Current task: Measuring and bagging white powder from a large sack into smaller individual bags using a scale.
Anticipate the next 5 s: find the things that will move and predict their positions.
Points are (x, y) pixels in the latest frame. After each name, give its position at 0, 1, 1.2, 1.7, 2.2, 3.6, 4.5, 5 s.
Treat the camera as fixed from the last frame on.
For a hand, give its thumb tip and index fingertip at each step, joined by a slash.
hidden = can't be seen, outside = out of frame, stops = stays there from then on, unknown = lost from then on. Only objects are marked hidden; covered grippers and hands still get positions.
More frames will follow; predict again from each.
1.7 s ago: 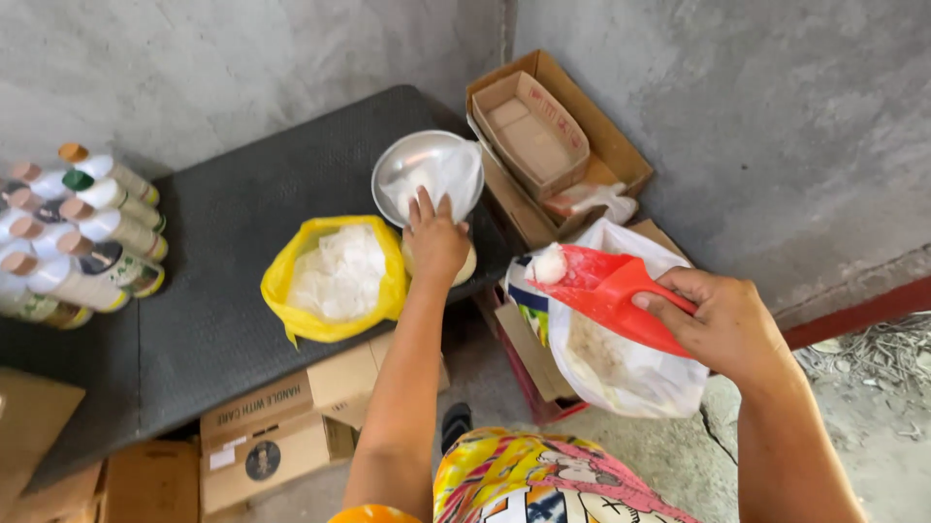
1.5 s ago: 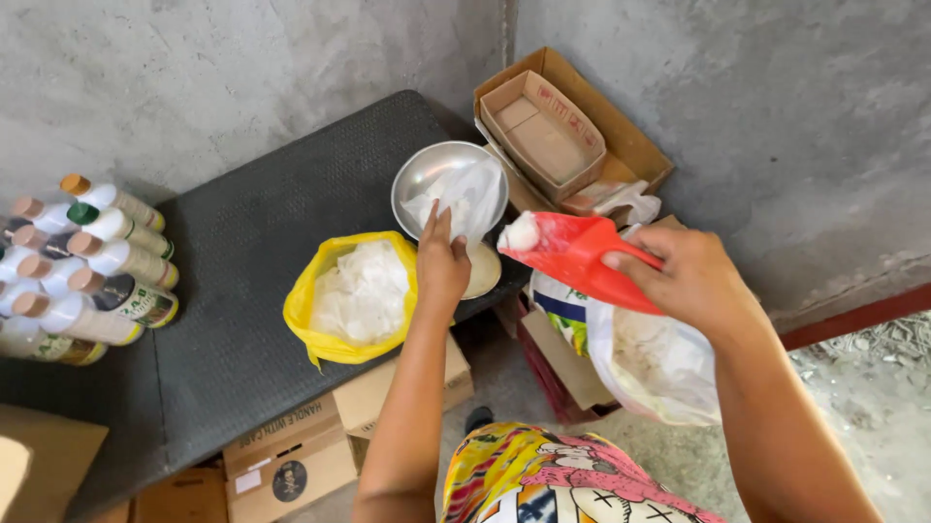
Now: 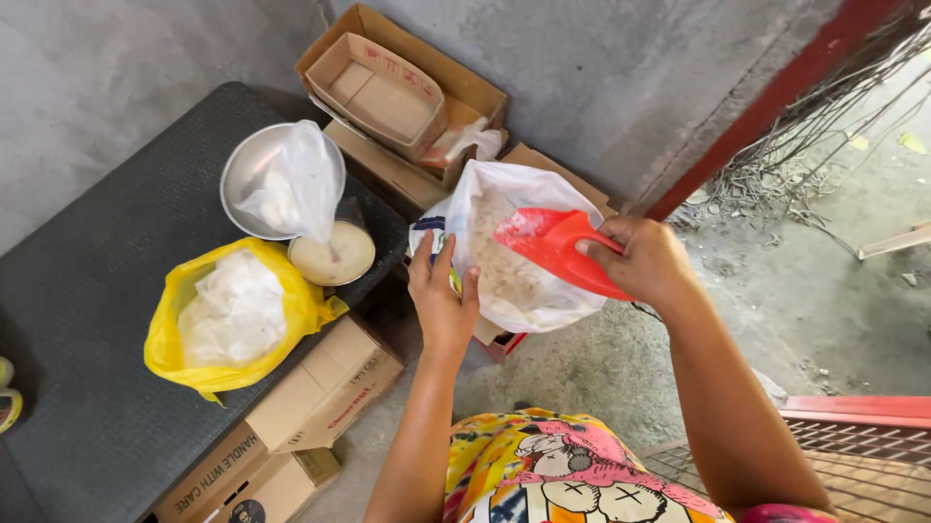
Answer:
red plastic scoop: (560, 245) (520, 252) (518, 249) (515, 257) (513, 268) (438, 210) (270, 177) (500, 207)
small clear plastic bag of powder: (297, 185) (297, 185) (297, 185) (297, 185) (297, 185) (277, 184) (252, 202) (275, 184)
left hand: (471, 271)/(450, 238) (498, 299)/(461, 257) (497, 298)/(461, 255) (500, 301)/(462, 258) (501, 301)/(464, 258) (308, 219)/(286, 190) (242, 234)/(212, 209) (396, 252)/(362, 214)
right hand: (583, 248)/(594, 240) (531, 265)/(544, 262) (528, 262)/(540, 255) (533, 271)/(543, 262) (524, 282)/(537, 276) (467, 213)/(480, 199) (288, 183)/(300, 168) (527, 192)/(533, 205)

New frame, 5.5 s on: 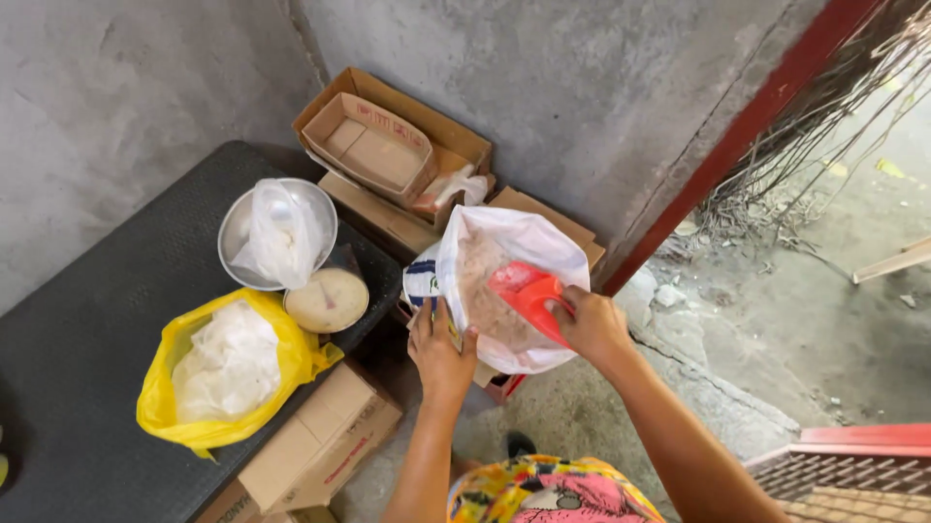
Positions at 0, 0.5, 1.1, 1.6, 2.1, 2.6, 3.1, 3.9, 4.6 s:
red plastic scoop: (531, 296) (493, 295) (516, 293) (503, 294) (493, 314) (511, 276) (495, 288) (476, 295) (251, 245)
small clear plastic bag of powder: (284, 234) (284, 234) (284, 234) (284, 234) (284, 234) (284, 234) (284, 234) (264, 246) (250, 248)
left hand: (473, 336)/(440, 303) (470, 336)/(439, 309) (470, 336)/(441, 312) (468, 346)/(439, 317) (472, 344)/(444, 316) (473, 344)/(448, 317) (472, 347)/(447, 319) (333, 284)/(302, 254) (254, 285)/(226, 262)
right hand: (551, 309)/(563, 303) (511, 304)/(521, 300) (531, 304)/(542, 295) (515, 298)/(526, 292) (510, 316)/(519, 309) (517, 284)/(529, 280) (509, 292)/(518, 284) (509, 293)/(515, 281) (266, 242)/(275, 231)

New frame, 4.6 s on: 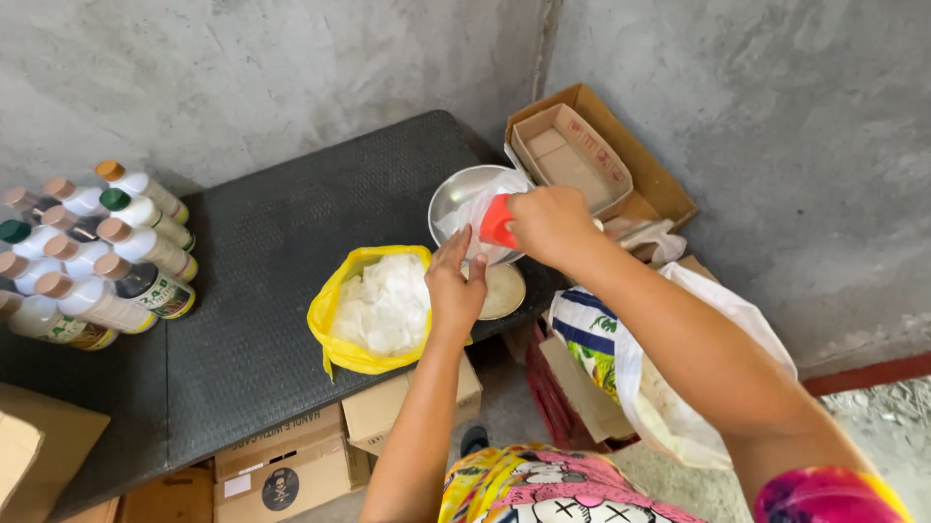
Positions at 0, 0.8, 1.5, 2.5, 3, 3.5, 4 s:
red plastic scoop: (499, 221) (620, 269) (762, 428) (699, 359) (677, 354) (666, 350) (707, 376)
small clear plastic bag of powder: (476, 216) (502, 215) stops
left hand: (480, 256)/(469, 226) (507, 276)/(496, 244) (647, 400)/(642, 360) (629, 384)/(621, 340) stops
right hand: (515, 224)/(525, 217) (652, 284)/(669, 275) (799, 455)/(810, 454) (712, 372)/(726, 381) (683, 370)/(699, 373) (669, 362)/(683, 368) (720, 400)/(733, 400)

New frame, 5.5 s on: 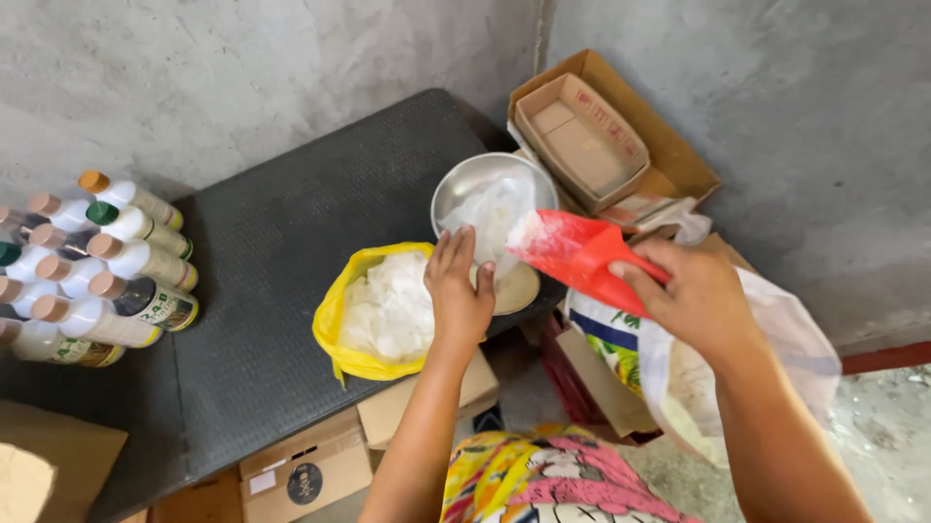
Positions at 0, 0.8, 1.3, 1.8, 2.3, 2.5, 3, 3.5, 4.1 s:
red plastic scoop: (580, 257) (487, 201) (505, 179) (501, 172) (529, 181) (525, 176) (617, 214) (811, 324) (714, 397)
small clear plastic bag of powder: (492, 221) (490, 222) (491, 216) (491, 208) (493, 202) (490, 198) (512, 200) stops
left hand: (485, 266)/(467, 228) (465, 223)/(457, 195) (455, 213)/(450, 188) (465, 211)/(455, 182) (470, 216)/(459, 184) (470, 218)/(458, 183) (510, 216)/(489, 168) (674, 291)/(680, 247) (657, 355)/(652, 313)
right hand: (619, 269)/(633, 256) (499, 205)/(510, 195) (520, 185)/(531, 176) (519, 181)/(527, 161) (549, 185)/(559, 165) (548, 189)/(560, 168) (648, 234)/(668, 230) (859, 364)/(875, 366) (729, 421)/(742, 417)

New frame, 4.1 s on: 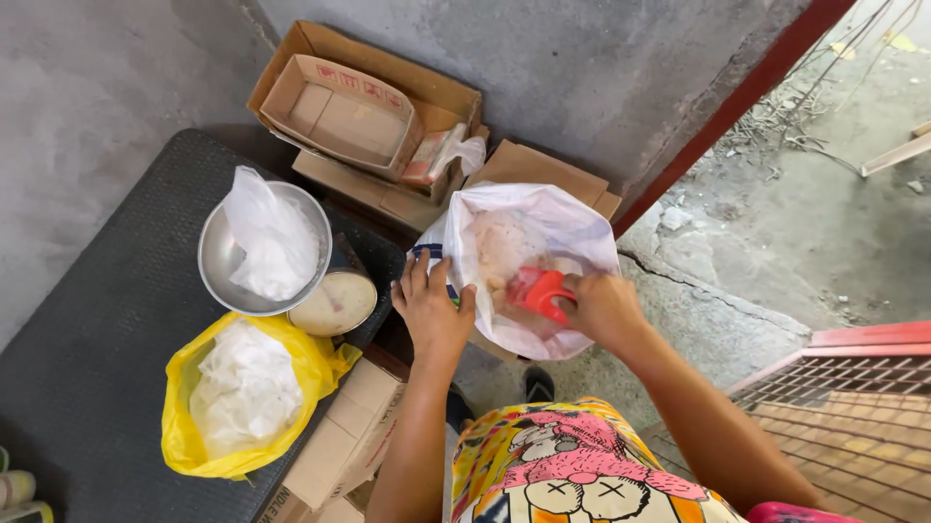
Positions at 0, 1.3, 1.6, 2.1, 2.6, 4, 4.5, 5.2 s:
red plastic scoop: (540, 292) (532, 238) (411, 229) (223, 245) (286, 233) (490, 272) (516, 276) (495, 282)
small clear plastic bag of powder: (269, 238) (269, 238) (248, 232) (249, 241) (251, 232) (259, 235) stops
left hand: (471, 290)/(443, 259) (340, 247)/(301, 221) (270, 269)/(231, 250) (235, 275)/(202, 253) (231, 272)/(183, 251) (455, 292)/(448, 291) (462, 293)/(451, 299) (459, 310)/(453, 309)
right hand: (558, 304)/(568, 294) (573, 247)/(582, 230) (448, 226)/(461, 205) (239, 237)/(244, 226) (308, 232)/(316, 201) (507, 290)/(520, 281) (532, 286)/(546, 277) (508, 293)/(517, 284)

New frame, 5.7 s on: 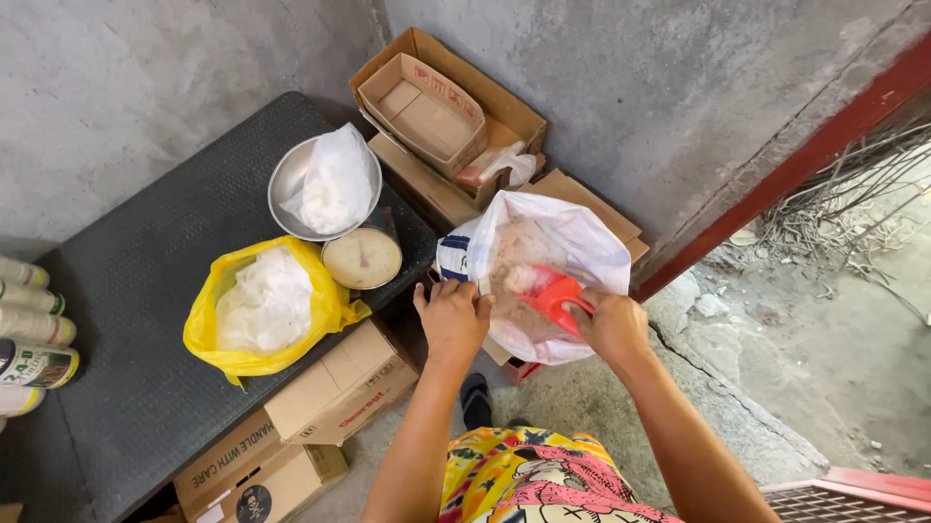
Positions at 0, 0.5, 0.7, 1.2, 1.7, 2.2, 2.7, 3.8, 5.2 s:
red plastic scoop: (554, 296) (559, 287) (516, 269) (370, 182) (305, 166) (505, 237) (549, 286) (561, 296) (501, 297)
small clear plastic bag of powder: (333, 183) (333, 183) (333, 183) (317, 177) (304, 187) (328, 185) stops
left hand: (490, 300)/(474, 302) (448, 276)/(437, 267) (401, 231)/(384, 205) (325, 215)/(303, 192) (291, 217)/(273, 194) (443, 255)/(405, 213) (487, 302)/(447, 269) (476, 287)/(463, 269) (428, 264)/(390, 235)
right hand: (567, 310)/(581, 306) (583, 296)/(598, 283) (543, 276)/(559, 263) (386, 181)/(407, 166) (318, 179)/(335, 167) (523, 239)/(550, 226) (563, 272)/(571, 272) (570, 293)/(583, 289) (484, 281)/(481, 259)

